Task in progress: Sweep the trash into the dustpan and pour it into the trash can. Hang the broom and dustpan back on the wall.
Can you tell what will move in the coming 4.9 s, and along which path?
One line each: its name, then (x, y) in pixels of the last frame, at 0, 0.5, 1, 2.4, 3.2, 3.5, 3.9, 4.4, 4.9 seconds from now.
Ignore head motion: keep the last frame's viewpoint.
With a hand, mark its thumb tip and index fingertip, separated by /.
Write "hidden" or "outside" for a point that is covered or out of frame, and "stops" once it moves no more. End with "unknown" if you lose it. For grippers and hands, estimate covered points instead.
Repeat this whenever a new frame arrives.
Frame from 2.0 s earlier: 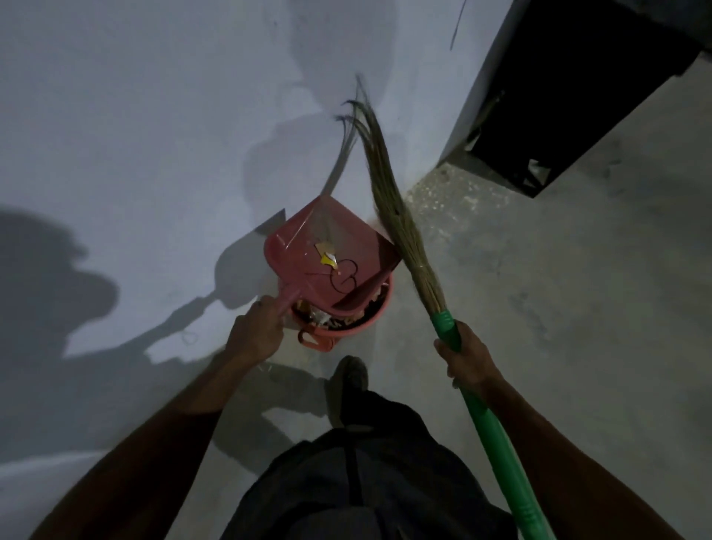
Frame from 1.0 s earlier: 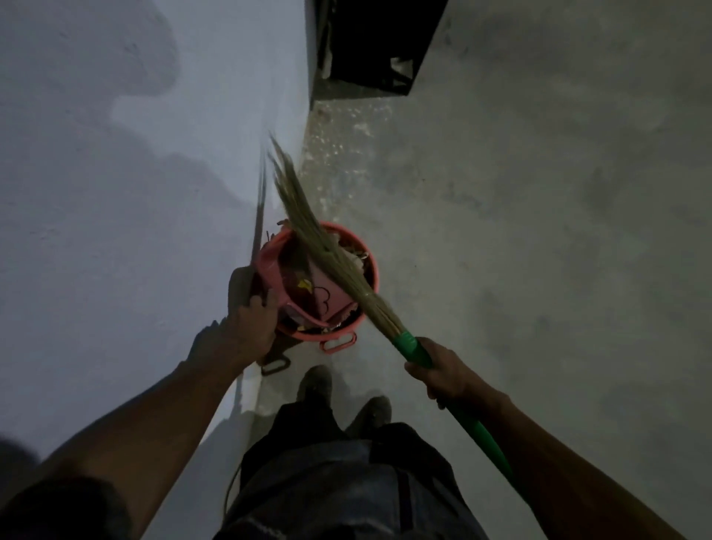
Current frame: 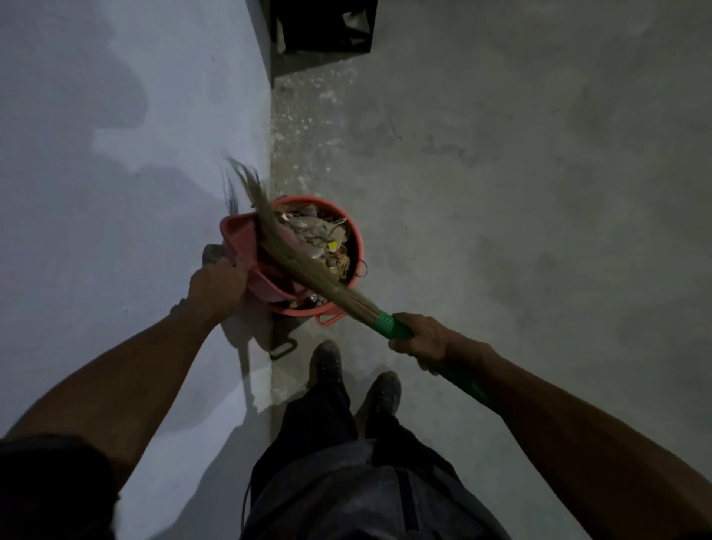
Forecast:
grass broom with green handle: (384, 324) (391, 321) (397, 326) (414, 266) (482, 172) (487, 185) (485, 126) (476, 104) (505, 64)
red plastic dustpan: (264, 259) (272, 263) (262, 265) (267, 223) (375, 80) (392, 101) (406, 2) outside (378, 37)
left hand: (239, 270)/(225, 255) (238, 282)/(221, 255) (231, 276)/(221, 282) (279, 286)/(281, 285) (463, 109)/(443, 137) (476, 138)/(460, 148) (472, 71)/(456, 80) (476, 44)/(445, 52) (432, 36)/(439, 80)
right hand: (391, 342)/(389, 330) (394, 340)/(395, 332) (398, 344)/(399, 332) (412, 296)/(421, 291) (501, 217)/(498, 189) (523, 229)/(512, 190) (564, 223)/(534, 250) (566, 255)/(544, 291) (578, 230)/(554, 265)

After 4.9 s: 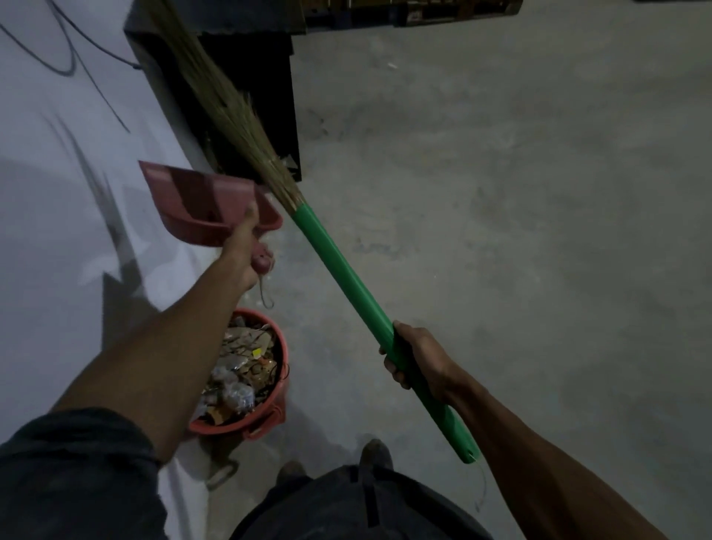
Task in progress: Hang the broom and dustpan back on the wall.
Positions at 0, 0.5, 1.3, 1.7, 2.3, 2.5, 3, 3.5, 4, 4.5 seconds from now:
grass broom with green handle: (303, 214) (344, 196) (378, 234) (391, 264) (378, 282) (373, 268) (317, 198) (236, 208) (232, 228) (230, 232)
red plastic dustpan: (211, 206) (272, 252) (299, 277) (311, 277) (309, 310) (286, 303) (233, 306) (199, 282) (246, 356) (241, 363)
left hand: (254, 200)/(273, 224) (281, 303)/(290, 318) (281, 305)/(298, 317) (285, 341)/(282, 300) (285, 308)/(282, 290) (259, 291)/(254, 276) (276, 276)/(277, 275) (271, 275)/(305, 244) (275, 282)/(292, 259) (285, 268)/(295, 251)
right hand: (395, 323)/(383, 355) (362, 277)/(362, 304) (351, 297)/(353, 298) (353, 292)/(359, 294) (356, 293)/(358, 309) (363, 298)/(367, 304) (339, 299)/(349, 292) (316, 316)/(323, 304) (324, 307)/(337, 295) (339, 292)/(337, 287)

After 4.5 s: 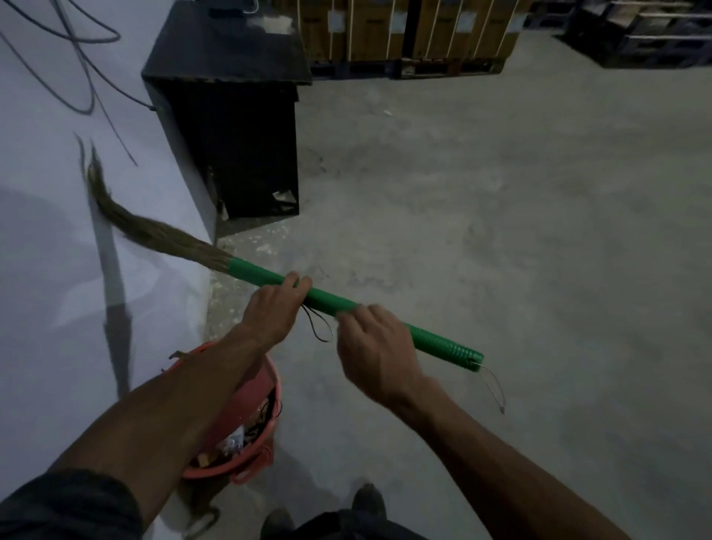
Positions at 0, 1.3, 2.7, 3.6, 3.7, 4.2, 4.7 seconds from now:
grass broom with green handle: (238, 268) (340, 308) (90, 86) hidden hidden hidden hidden
red plastic dustpan: (239, 401) (225, 361) outside hidden hidden hidden hidden
left hand: (287, 304)/(298, 287) (217, 224)/(220, 229) unknown
right hand: (344, 330)/(342, 325) (333, 192)/(332, 160) outside unknown

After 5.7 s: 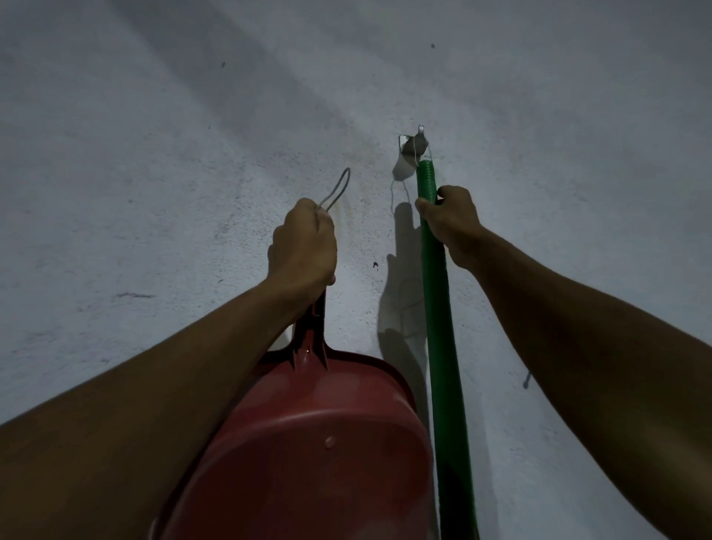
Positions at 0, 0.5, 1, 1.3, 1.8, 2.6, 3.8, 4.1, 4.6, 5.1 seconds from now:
grass broom with green handle: (455, 479) outside stops
red plastic dustpan: (315, 445) outside outside outside outside outside (435, 418) (416, 360) (402, 332) (409, 308)
left hand: (318, 203)/(326, 223) (310, 281)/(311, 307) (279, 403)/(281, 439) (278, 446)/(283, 480) (294, 423)/(308, 443) (349, 383)/(358, 406) (410, 207)/(418, 223) (399, 166)/(396, 166) (396, 152)/(404, 143) (406, 157)/(405, 142)
right hand: (419, 200)/(427, 199) (387, 257)/(378, 288) (330, 360)/(331, 371) (332, 360)/(326, 367) (342, 354)/(342, 362) (421, 410)/(406, 392) (459, 216)/(458, 220) (450, 180)/(453, 172) (439, 152)/(434, 147) (423, 144)/(430, 147)

